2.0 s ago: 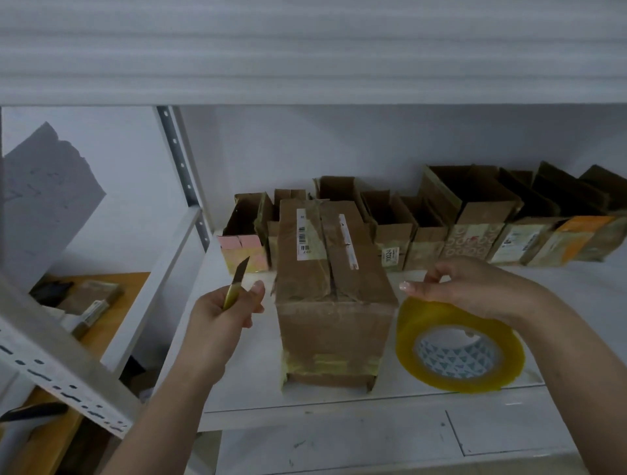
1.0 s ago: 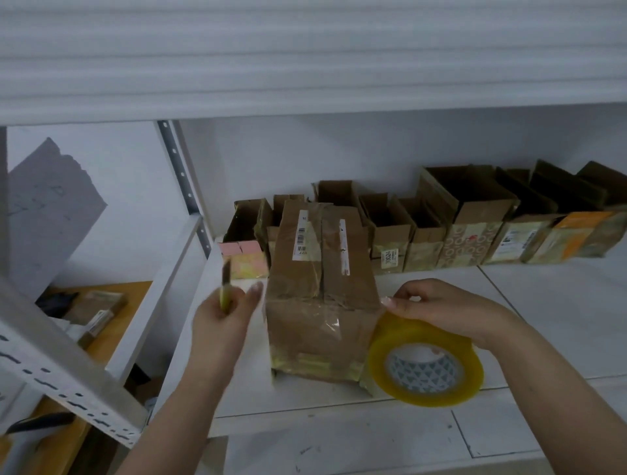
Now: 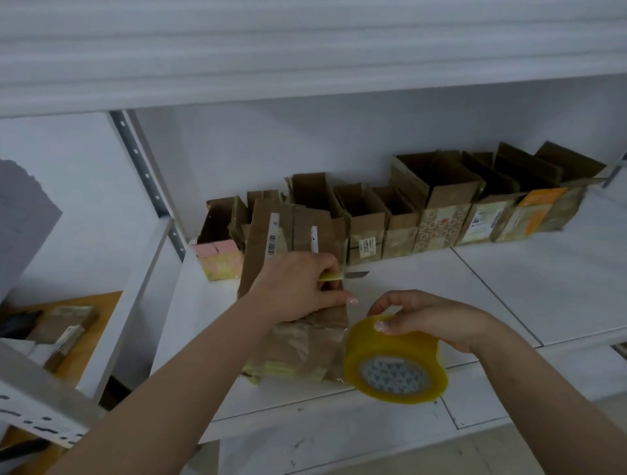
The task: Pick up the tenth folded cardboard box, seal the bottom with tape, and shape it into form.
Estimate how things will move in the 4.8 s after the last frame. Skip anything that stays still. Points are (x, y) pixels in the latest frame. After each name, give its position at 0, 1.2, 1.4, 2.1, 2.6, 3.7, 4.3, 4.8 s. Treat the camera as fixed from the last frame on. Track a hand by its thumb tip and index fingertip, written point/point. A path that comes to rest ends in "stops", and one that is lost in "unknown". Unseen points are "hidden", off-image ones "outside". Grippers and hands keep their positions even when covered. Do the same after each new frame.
brown cardboard box with barcode labels: (294, 294) (285, 283) (281, 281) (281, 276) (269, 278) (245, 292) (278, 322) (273, 314)
yellowish packing tape roll: (395, 361) (390, 372) (393, 370) (430, 387) (436, 397) (396, 379) (386, 280) (375, 263)
yellow utility knife: (338, 276) (356, 273) (364, 280) (367, 328) (297, 269) (268, 259) (263, 331) (223, 315)
left hand: (358, 295)/(331, 284) (354, 269)/(346, 288) (364, 279)/(355, 310) (367, 318)/(341, 335) (321, 285)/(306, 287) (283, 284)/(253, 255) (273, 354)/(304, 288) (229, 328)/(271, 288)
right hand: (375, 327)/(365, 316) (355, 330)/(347, 338) (361, 326)/(353, 334) (382, 330)/(374, 341) (397, 335)/(388, 345) (368, 317)/(357, 329) (396, 230)/(383, 232) (377, 218)/(365, 219)

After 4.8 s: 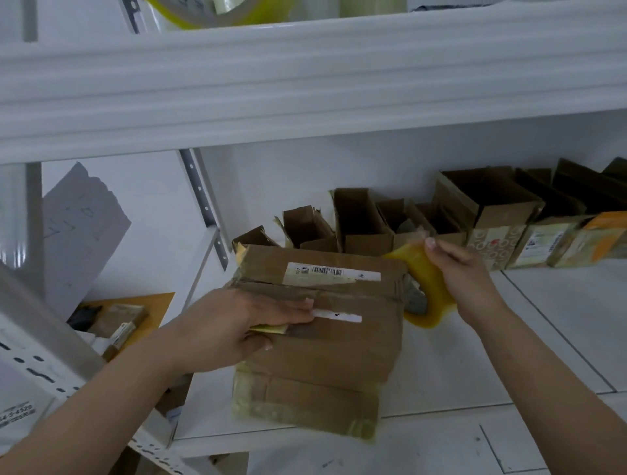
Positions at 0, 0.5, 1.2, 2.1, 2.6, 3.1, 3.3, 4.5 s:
brown cardboard box with barcode labels: (318, 333) (337, 319) (338, 329) (342, 330) (342, 330) (342, 330) (342, 330) (351, 356)
yellowish packing tape roll: (421, 286) (452, 329) (457, 351) (449, 347) (440, 344) (442, 339) (455, 342) outside
yellow utility knife: (269, 329) (244, 280) (265, 288) (244, 259) (274, 255) (257, 238) (264, 227) (425, 304)
small pink and yellow box: (251, 241) (251, 241) (251, 241) (267, 261) (262, 254) (268, 253) (271, 264) (268, 260)
left hand: (274, 342)/(316, 306) (278, 291)/(264, 262) (282, 279)/(287, 285) (264, 267)/(262, 266) (267, 261)/(273, 255) (268, 260)/(259, 235) (264, 226)/(272, 230) (452, 310)/(433, 317)
right hand: (425, 238)/(412, 239) (447, 269)/(430, 275) (447, 286)/(427, 291) (448, 285)/(430, 289) (440, 280)/(422, 284) (437, 279)/(420, 282) (441, 273)/(423, 280) outside/(528, 377)

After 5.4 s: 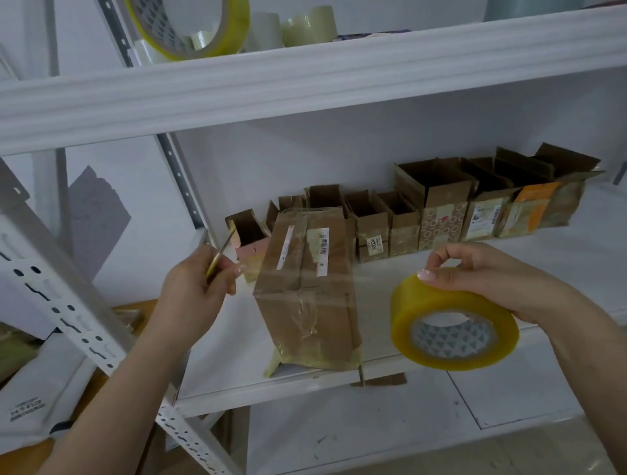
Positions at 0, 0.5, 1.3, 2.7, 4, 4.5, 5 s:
brown cardboard box with barcode labels: (310, 291) (310, 291) (311, 291) (313, 285) (310, 284) (310, 283) (309, 278)
yellowish packing tape roll: (454, 325) (418, 308) (398, 325) (391, 362) (440, 418) (453, 346) (438, 303)
yellow utility knife: (217, 259) (199, 265) (257, 303) (364, 275) (357, 284) (357, 270) (392, 262)
left hand: (236, 261)/(228, 275) (221, 265)/(212, 281) (261, 299)/(266, 294) (366, 275)/(356, 307) (369, 293)/(352, 305) (384, 279)/(363, 288) (412, 268)/(403, 284)
right hand: (423, 275)/(421, 272) (376, 256)/(395, 261) (366, 290)/(374, 288) (386, 335)/(378, 330) (407, 360)/(398, 368) (435, 293)/(419, 297) (429, 262)/(408, 265)

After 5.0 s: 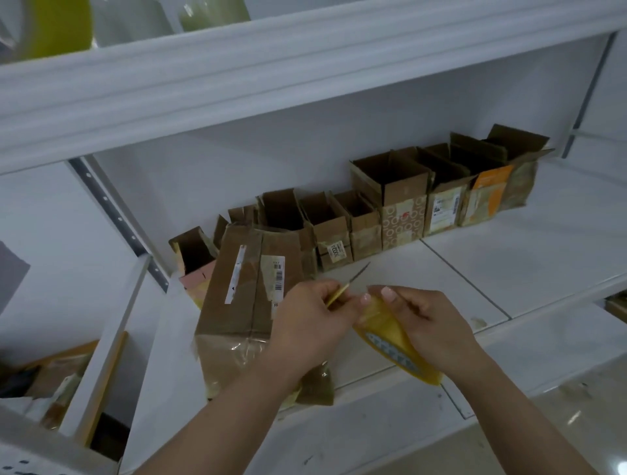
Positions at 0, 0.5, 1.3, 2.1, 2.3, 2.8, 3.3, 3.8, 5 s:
brown cardboard box with barcode labels: (255, 313) (255, 313) (255, 313) (247, 307) (240, 301) (243, 333) (240, 329) (238, 338) (217, 348)
yellowish packing tape roll: (394, 343) (392, 294) (298, 321) stops
yellow utility knife: (342, 290) (285, 268) (174, 385) (151, 396) stops
left hand: (366, 293)/(358, 313) (317, 262)/(327, 272) (172, 400)/(172, 381) (227, 341)/(194, 296) (201, 303)/(184, 269) (158, 284)/(199, 249) (168, 292)/(196, 269) (134, 294)/(180, 272) (70, 290)/(143, 283)
right hand: (383, 287)/(361, 291) (407, 267)/(395, 258) (328, 295)/(336, 283) (253, 337)/(298, 284) (252, 311)/(263, 274) (282, 294)/(304, 252) (270, 267)/(287, 257) (301, 254)/(267, 239) (327, 241)/(340, 233)

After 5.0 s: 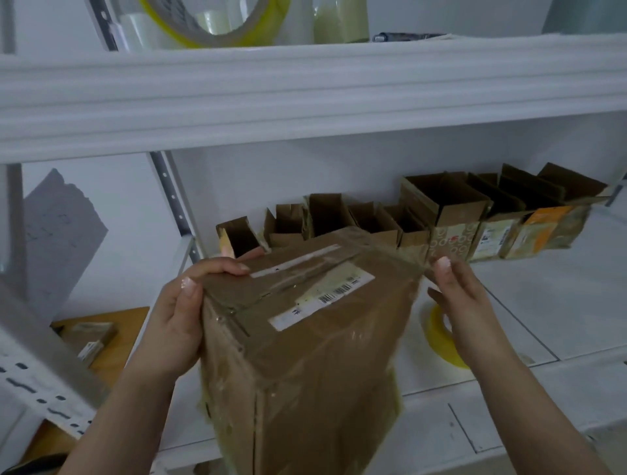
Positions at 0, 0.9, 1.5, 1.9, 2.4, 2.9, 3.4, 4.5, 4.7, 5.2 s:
brown cardboard box with barcode labels: (309, 343) (342, 324) (325, 323) (330, 313) (334, 323) (341, 322) (344, 317) (350, 313) stops
left hand: (201, 264)/(251, 267) (312, 273)/(301, 240) (336, 333)/(331, 283) (298, 339)/(291, 288) (294, 330)/(288, 276) (319, 305)/(284, 265) (341, 297)/(295, 262) (294, 280)/(299, 242) (307, 277)/(314, 247) (314, 277)/(319, 256)
right hand: (439, 256)/(423, 248) (410, 341)/(415, 317) (361, 352)/(383, 306) (363, 345)/(388, 296) (418, 330)/(396, 296) (375, 300)/(382, 282) (373, 291)/(386, 284) (382, 290)/(399, 268) (384, 289)/(400, 270) (396, 280)/(397, 266)

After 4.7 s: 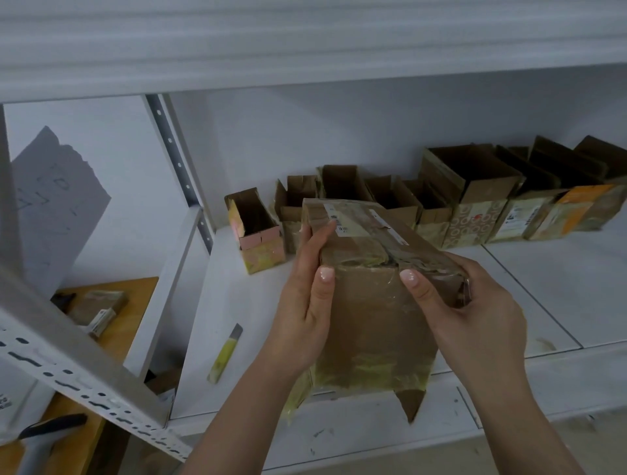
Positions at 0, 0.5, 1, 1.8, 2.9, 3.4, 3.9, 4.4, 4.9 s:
brown cardboard box with barcode labels: (376, 296) (377, 293) (369, 294) (362, 291) (357, 294) (383, 290) (462, 309) (502, 374) (408, 417)
left hand: (328, 256)/(334, 222) (337, 257)/(339, 232) (324, 254)/(329, 235) (314, 255)/(318, 236) (302, 237)/(316, 223) (294, 190)/(335, 208) (392, 198)/(378, 200) (403, 268)/(428, 278) (356, 406)/(356, 347)
right hand: (416, 273)/(428, 251) (430, 262)/(425, 246) (445, 270)/(432, 235) (433, 245)/(415, 232) (444, 262)/(438, 227) (440, 390)/(461, 292) (577, 422)/(557, 376) (585, 446)/(595, 454) (491, 399)/(476, 399)

